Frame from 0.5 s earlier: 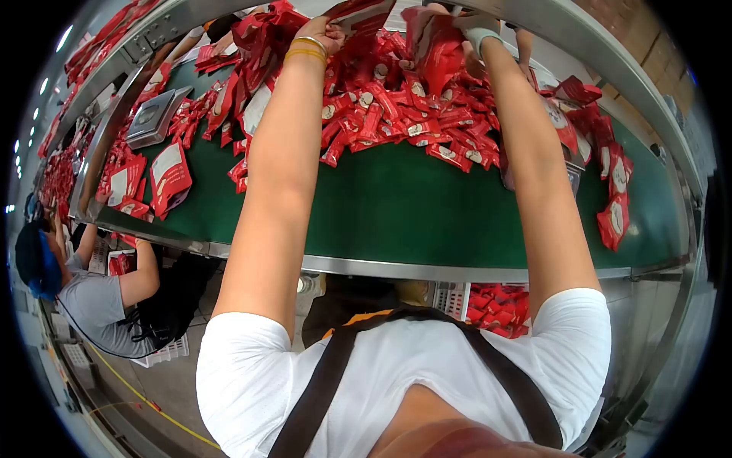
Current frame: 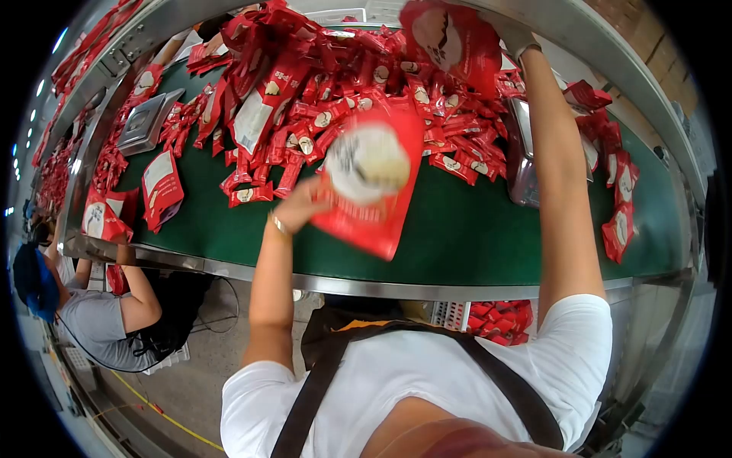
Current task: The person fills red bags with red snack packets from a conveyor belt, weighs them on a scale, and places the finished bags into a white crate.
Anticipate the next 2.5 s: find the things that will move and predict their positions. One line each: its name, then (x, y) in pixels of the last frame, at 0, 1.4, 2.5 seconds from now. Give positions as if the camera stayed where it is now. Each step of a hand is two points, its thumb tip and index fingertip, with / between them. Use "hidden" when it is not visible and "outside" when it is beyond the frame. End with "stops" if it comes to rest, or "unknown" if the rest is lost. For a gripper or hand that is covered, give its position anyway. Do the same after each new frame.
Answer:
red bag with cake picture: (369, 177) (353, 219) (362, 240)
red packaging bag: (451, 44) (409, 9) (448, 35)
left hand: (331, 199)/(340, 177) (334, 257)/(323, 239) (337, 260)/(328, 242)
right hand: (475, 11)/(483, 2) outside (485, 51)/(496, 53)

